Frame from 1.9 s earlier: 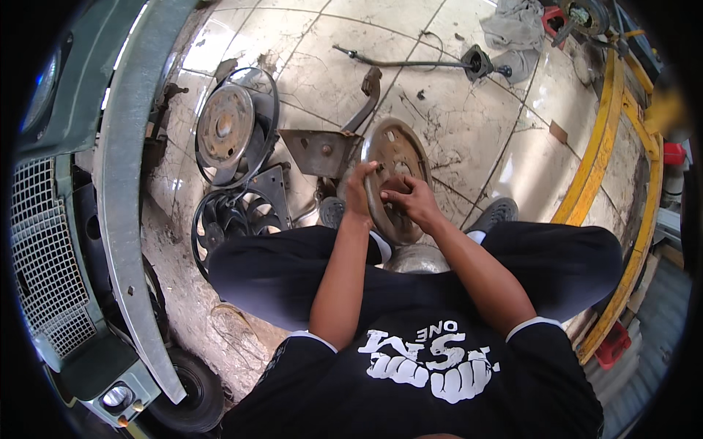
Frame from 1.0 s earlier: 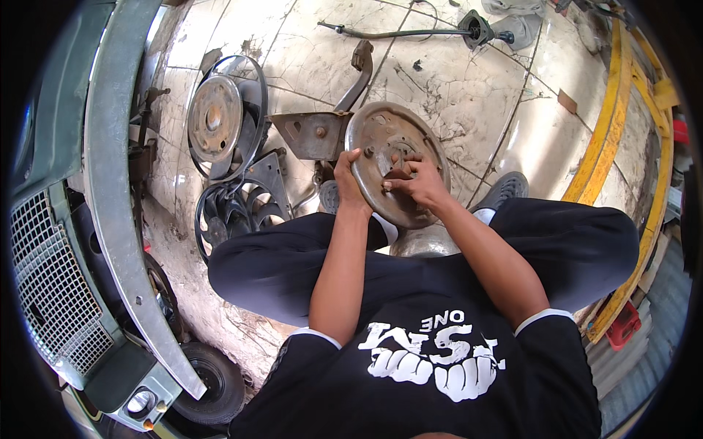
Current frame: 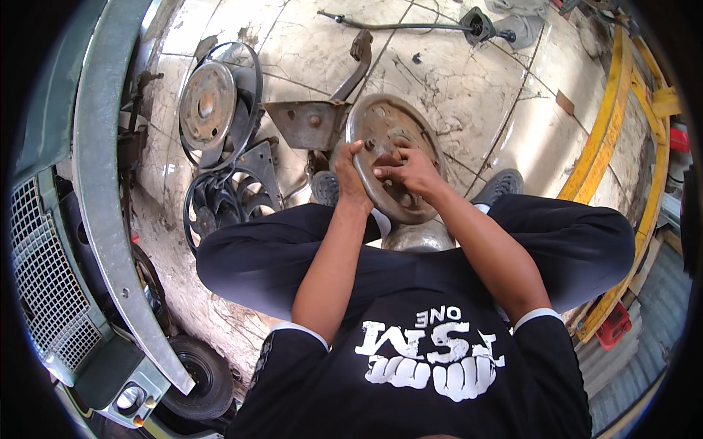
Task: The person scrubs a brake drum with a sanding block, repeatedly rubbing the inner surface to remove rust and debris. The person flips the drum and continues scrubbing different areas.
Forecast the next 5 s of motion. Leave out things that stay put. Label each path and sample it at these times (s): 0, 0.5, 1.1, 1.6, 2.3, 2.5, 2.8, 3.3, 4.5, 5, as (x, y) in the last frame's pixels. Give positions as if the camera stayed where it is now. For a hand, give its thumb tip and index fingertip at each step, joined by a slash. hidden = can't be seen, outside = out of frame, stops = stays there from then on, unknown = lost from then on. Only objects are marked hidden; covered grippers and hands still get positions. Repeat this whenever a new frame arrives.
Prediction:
rusty round brake drum plate: (395, 158) (402, 154) (408, 172) (388, 176) (391, 179) stops
folded brown sandpaper: (388, 161) (426, 133) (476, 158) (433, 153) (397, 168) (396, 163) (400, 159) (405, 152) (396, 141) (398, 135)
left hand: (356, 143)/(381, 137) (357, 121)/(395, 119) (389, 147)/(408, 151) (353, 147)/(382, 150) (371, 148)/(390, 147) (371, 146)/(393, 145) (376, 148)/(397, 148) (378, 153)/(397, 159) (373, 159)/(393, 155) (372, 157)/(392, 152)
right hand: (374, 174)/(384, 163) (418, 121)/(420, 123) (479, 152)/(472, 152) (429, 156)/(432, 157) (399, 169)/(395, 159) (399, 167)/(392, 156) (405, 164)/(399, 155) (408, 164)/(401, 150) (398, 159)/(393, 136) (397, 157)/(392, 134)

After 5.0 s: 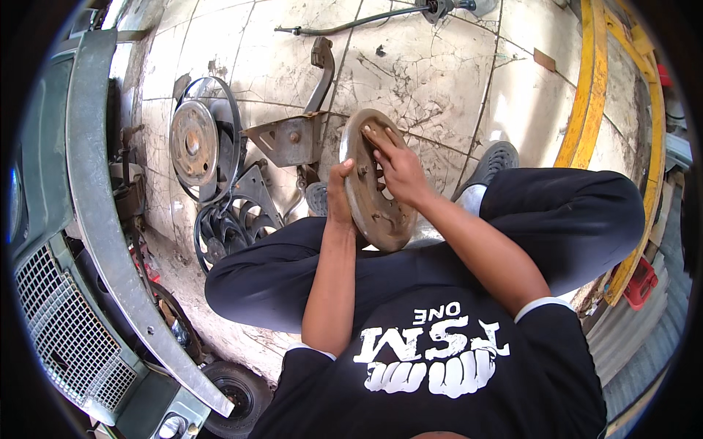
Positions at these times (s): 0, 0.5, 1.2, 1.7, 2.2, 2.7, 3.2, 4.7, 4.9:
folded brown sandpaper: (373, 134) (373, 159) (376, 135) (371, 148) (369, 161) (373, 151) (371, 139) (372, 156) (368, 141)
right hand: (377, 156)/(367, 135) (381, 171)/(369, 150) (383, 158)/(371, 137) (379, 163)/(367, 144) (377, 175)/(365, 156) (378, 166)/(367, 146) (380, 159)/(367, 137) (382, 172)/(369, 154) (380, 164)/(365, 146)

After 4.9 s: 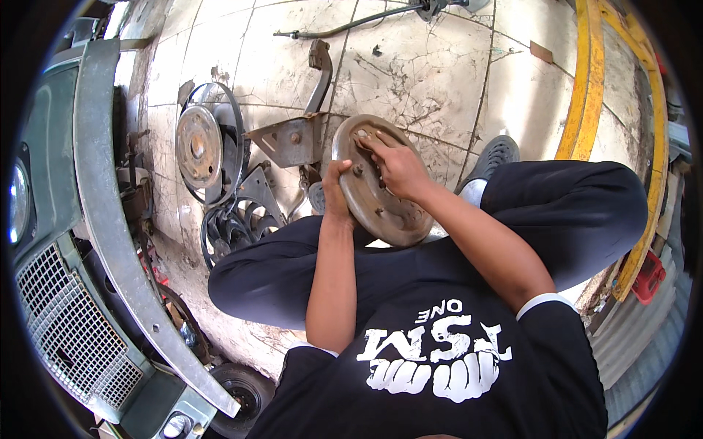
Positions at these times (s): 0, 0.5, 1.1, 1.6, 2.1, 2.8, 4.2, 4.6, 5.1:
folded brown sandpaper: (366, 138) (367, 155) (367, 159) (368, 160) (376, 151) (373, 136) (372, 145) stops

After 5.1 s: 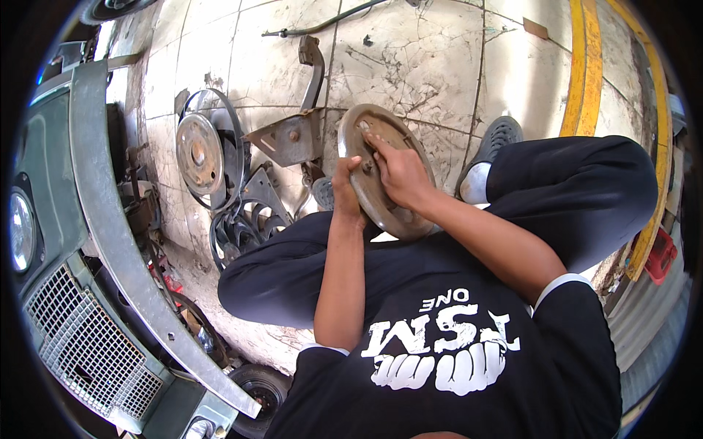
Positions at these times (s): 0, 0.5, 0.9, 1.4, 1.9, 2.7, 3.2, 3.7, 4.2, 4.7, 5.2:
rusty round brake drum plate: (387, 171) (388, 170) (387, 169) (389, 167) (392, 166) (395, 167) (396, 168) (394, 165) (403, 161) (395, 138) (397, 142)
folded brown sandpaper: (371, 139) (376, 141) (368, 129) (376, 126) (389, 119) (387, 126) (386, 126) (385, 117) (438, 64) (450, 34) (419, 64)
left hand: (353, 156)/(373, 142) (354, 153)/(375, 142) (352, 154)/(370, 142) (351, 151)/(374, 140) (355, 149)/(381, 137) (367, 146)/(385, 142) (366, 147)/(381, 144) (370, 150)/(387, 143) (390, 129)/(410, 135) (388, 141)/(395, 122) (379, 120)/(404, 123)
right hand: (379, 152)/(368, 134) (381, 148)/(372, 132) (377, 143)/(367, 128) (384, 135)/(377, 124) (391, 120)/(396, 119) (390, 136)/(384, 125) (389, 138)/(384, 129) (390, 116)/(383, 107) (450, 50)/(423, 42) (459, 23)/(438, 9) (416, 67)/(409, 66)

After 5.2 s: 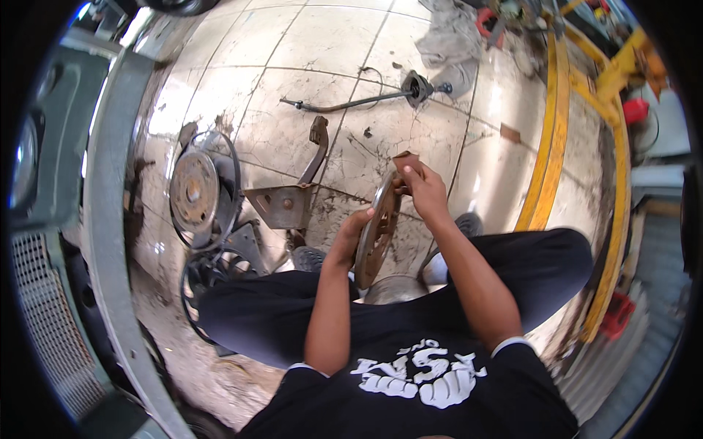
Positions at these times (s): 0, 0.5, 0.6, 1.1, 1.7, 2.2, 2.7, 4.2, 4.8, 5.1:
rusty round brake drum plate: (378, 228) (367, 234) (367, 237) (371, 241) (374, 237) (383, 238) (375, 241) stops
folded brown sandpaper: (406, 166) (365, 217) (362, 222) (362, 224) (367, 209) (385, 212) (374, 219) (395, 195) (379, 214) (380, 215)
left hand: (368, 209)/(385, 213) (337, 214)/(357, 202) (338, 220)/(357, 208) (339, 222)/(360, 211) (353, 221)/(374, 212) (372, 223)/(385, 221) (355, 223)/(371, 223) (344, 224)/(368, 216) stops
right hand: (404, 168)/(398, 165) (364, 222)/(359, 211) (363, 229)/(355, 215) (360, 226)/(363, 228) (364, 212)/(371, 219) (377, 216)/(384, 221) (374, 229)/(374, 227) (395, 192)/(396, 195) (365, 215)/(368, 213) (368, 217)/(374, 215)

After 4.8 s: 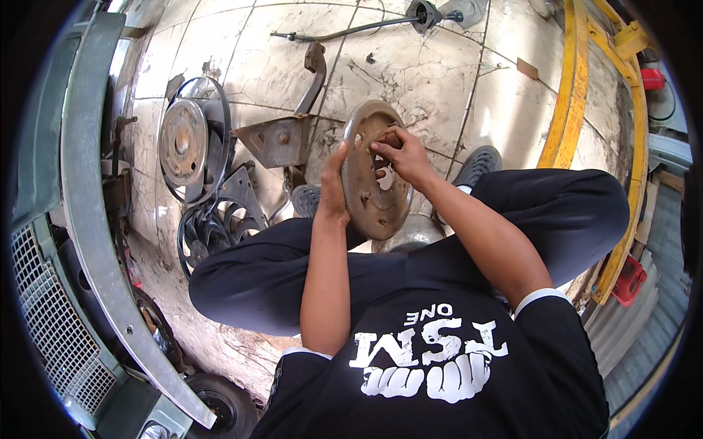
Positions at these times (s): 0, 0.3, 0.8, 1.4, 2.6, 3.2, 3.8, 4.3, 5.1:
rusty round brake drum plate: (377, 170) (383, 172) (386, 174) (389, 182) (390, 184) (391, 183) (393, 182) (392, 178) (381, 146)
folded brown sandpaper: (388, 143) (389, 145) (386, 144) (392, 158) (382, 152) (393, 161) (392, 148) (393, 139) (477, 95)
left hand: (340, 142)/(370, 141) (346, 146)/(374, 146) (339, 151)/(373, 148) (340, 151)/(378, 151) (339, 154)/(376, 151) (340, 155)/(377, 152) (346, 151)/(380, 149) (352, 145)/(382, 144) (380, 148)/(383, 138)
right hand: (372, 144)/(375, 142) (376, 147)/(382, 145) (372, 149)/(377, 149) (372, 159)/(401, 147) (367, 155)/(406, 142) (378, 164)/(422, 140) (377, 154)/(417, 130) (377, 141)/(400, 134) (495, 71)/(468, 67)

